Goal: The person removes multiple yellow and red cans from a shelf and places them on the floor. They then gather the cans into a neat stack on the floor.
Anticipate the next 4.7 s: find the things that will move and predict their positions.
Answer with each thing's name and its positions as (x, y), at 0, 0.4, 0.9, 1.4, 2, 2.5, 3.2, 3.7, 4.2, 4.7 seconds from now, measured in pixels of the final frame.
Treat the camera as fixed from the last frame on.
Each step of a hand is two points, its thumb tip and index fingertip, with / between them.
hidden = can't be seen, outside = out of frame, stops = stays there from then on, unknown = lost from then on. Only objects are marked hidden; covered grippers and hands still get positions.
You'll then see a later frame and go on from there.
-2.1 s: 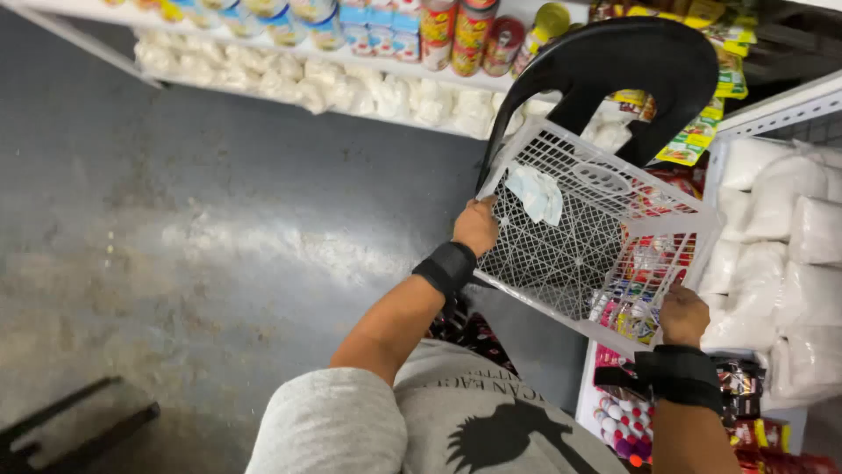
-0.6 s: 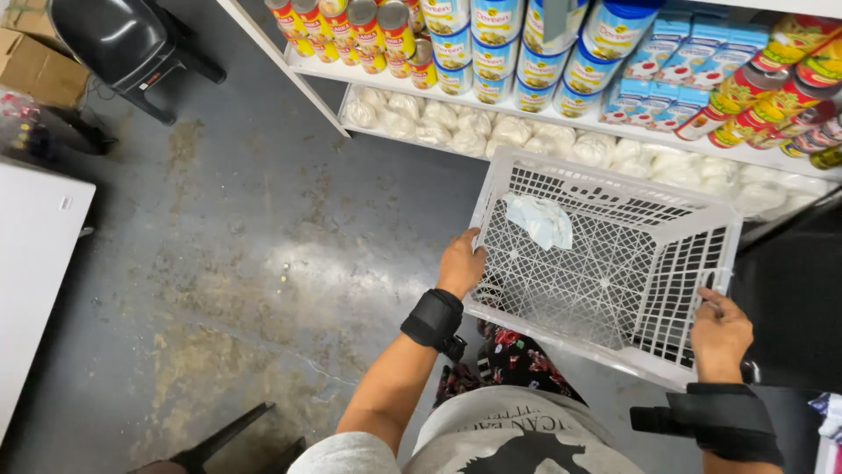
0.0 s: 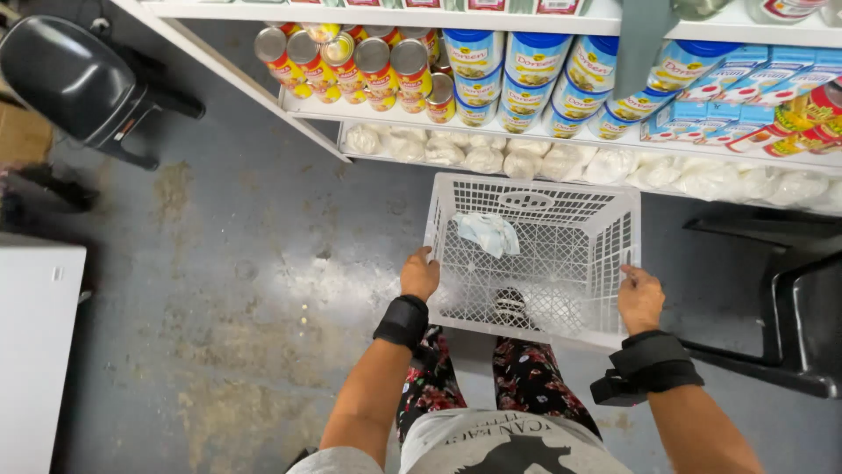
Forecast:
white plastic basket: (530, 261) (516, 270) (487, 266) (490, 241) (499, 224) stops
yellow and red can: (320, 32) (320, 32) (320, 32) (320, 32) (320, 32) (320, 32) (320, 32) outside outside (393, 148)
yellow and red can: (410, 67) (410, 67) (410, 67) (410, 67) (410, 67) (410, 67) (410, 67) (445, 21) (437, 25) (457, 166)
left hand: (434, 258)/(428, 245) (424, 258)/(422, 246) (419, 255)/(417, 246) (433, 238)/(432, 228) (404, 227)/(402, 213) (366, 208)/(365, 208) (354, 87)/(331, 50) outside outside (398, 163)/(381, 123)
right hand: (630, 278)/(624, 266) (607, 303)/(603, 289) (561, 292)/(562, 283) (543, 270)/(552, 261) (507, 272)/(513, 265) (462, 237)/(461, 232) (437, 144)/(438, 128) (448, 47)/(460, 27) (442, 46)/(455, 29) (462, 185)/(492, 146)

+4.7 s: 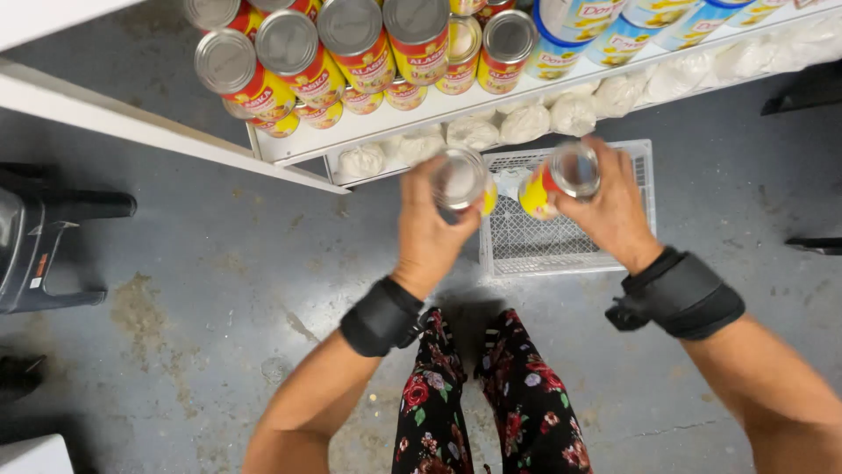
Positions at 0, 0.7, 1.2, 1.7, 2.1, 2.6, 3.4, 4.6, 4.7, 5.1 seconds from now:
white plastic basket: (566, 211) (566, 211) (566, 211) (566, 211) (566, 211) (566, 211) (588, 239) (657, 240) stops
yellow and red can: (464, 184) (525, 233) (510, 231) (526, 237) (535, 218) (545, 224) (436, 229) (493, 213) (499, 215) (505, 210)
yellow and red can: (559, 180) (549, 231) (533, 242) (541, 247) (558, 215) (559, 221) (487, 231) (524, 215) (523, 213) (530, 207)
left hand: (472, 202)/(437, 153) (531, 249)/(514, 212) (521, 251)/(505, 214) (527, 234)/(520, 212) (545, 214)/(535, 198) (550, 241)/(542, 212) (445, 241)/(442, 209) (500, 224)/(494, 199) (503, 225)/(498, 198) (512, 224)/(506, 195)
right hand: (556, 200)/(589, 136) (541, 239)/(569, 214) (522, 252)/(547, 231) (532, 254)/(552, 236) (550, 224)/(575, 204) (547, 235)/(561, 212) (493, 250)/(507, 217) (519, 224)/(543, 204) (519, 225)/(541, 205) (547, 214)/(549, 205)

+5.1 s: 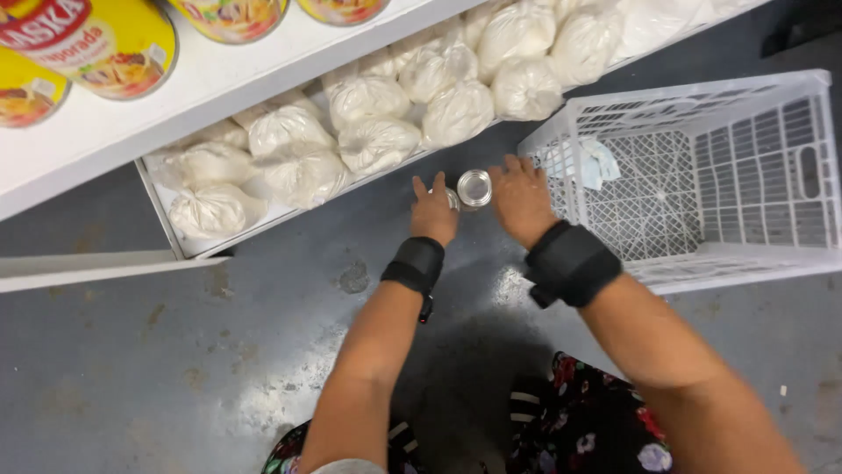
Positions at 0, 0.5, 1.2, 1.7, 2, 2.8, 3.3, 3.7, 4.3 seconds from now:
white plastic basket: (684, 184) (754, 169) (676, 225) stops
yellow and red can: hidden hidden outside outside (174, 65) (408, 239) (406, 207) (406, 219) (405, 239)
yellow and red can: hidden hidden outside outside (102, 94) (475, 227) (474, 206) (481, 236) (481, 236)
left hand: (454, 213)/(436, 172) (463, 212)/(463, 189) (172, 97)/outside outside unknown
right hand: (500, 186)/(499, 171) (650, 228)/(647, 224) (240, 69)/outside outside (208, 47)/outside (472, 234)/(495, 197) (467, 223)/(492, 186) (478, 200)/(489, 162) (275, 45)/outside

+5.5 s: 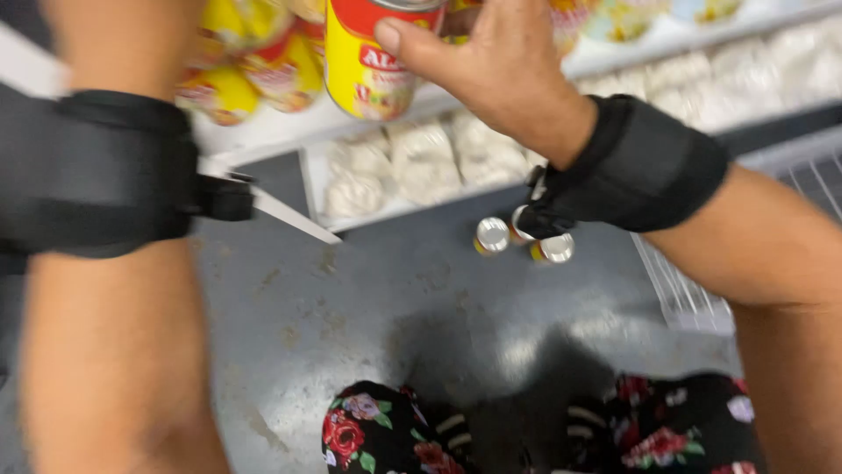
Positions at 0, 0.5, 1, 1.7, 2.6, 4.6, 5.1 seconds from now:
yellow and red can: (375, 55) (600, 214) (594, 239) (595, 253) stops
yellow and red can: hidden hidden (347, 165) hidden (524, 274) stops
yellow and red can: outside outside outside outside outside (591, 214) (587, 215)
yellow and red can: outside outside outside outside outside hidden (543, 218)
right hand: (396, 52)/outside (601, 220)/(632, 180) (594, 237)/(636, 211) (585, 242)/(621, 225) outside (589, 219)/(615, 192) (578, 229)/(596, 212)

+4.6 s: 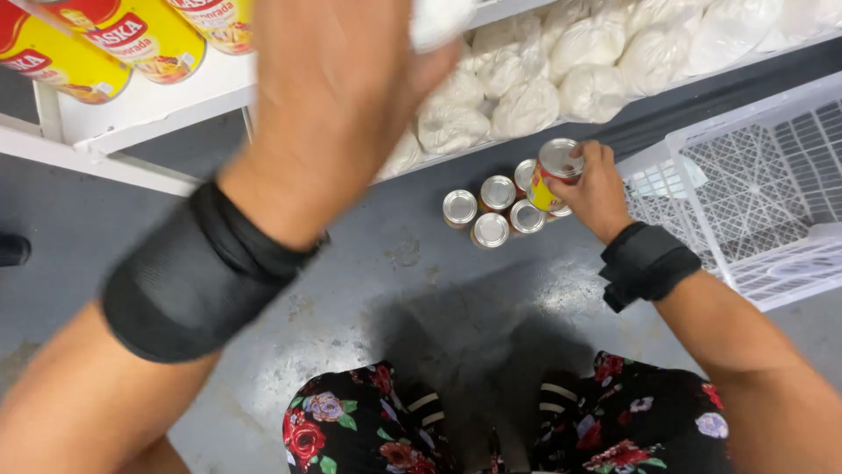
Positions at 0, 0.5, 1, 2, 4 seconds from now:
yellow and red can: (554, 174) (558, 168) (565, 192) stops
yellow and red can: hidden (510, 177) (520, 211) stops
yellow and red can: hidden hidden hidden outside (413, 223)
right hand: (552, 179)/(578, 149) (546, 190)/(564, 171) (551, 196)/(561, 178) outside (418, 245)/(408, 204)

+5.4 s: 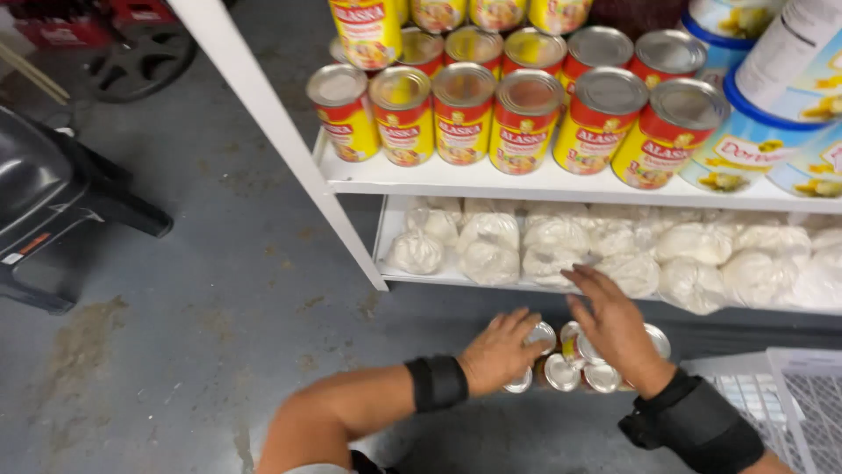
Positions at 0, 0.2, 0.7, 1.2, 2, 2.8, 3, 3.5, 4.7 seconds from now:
yellow and red can: (366, 32) (366, 32) (383, 1) outside (528, 259) (529, 327) (525, 326) (528, 372) (528, 372)
yellow and red can: (599, 121) (599, 121) (599, 121) (599, 121) (599, 121) (599, 121) (599, 121) (599, 121) (603, 141)
yellow and red can: (668, 133) (668, 133) (668, 133) (668, 133) (668, 133) (668, 133) (668, 133) (668, 133) (656, 178)
left hand: (522, 360)/(546, 335) (493, 225)/(518, 200) outside outside (542, 278)/(542, 224) (506, 350)/(514, 307) (498, 351)/(506, 308) (513, 353)/(543, 334) (614, 143)/(618, 130)
right hand: (571, 301)/(566, 271) (575, 238)/(567, 206) (499, 88)/(492, 49) (453, 33)/outside (512, 277)/(504, 202) (522, 350)/(528, 302) (518, 348)/(526, 303) (542, 339)/(535, 301) (639, 199)/(660, 164)

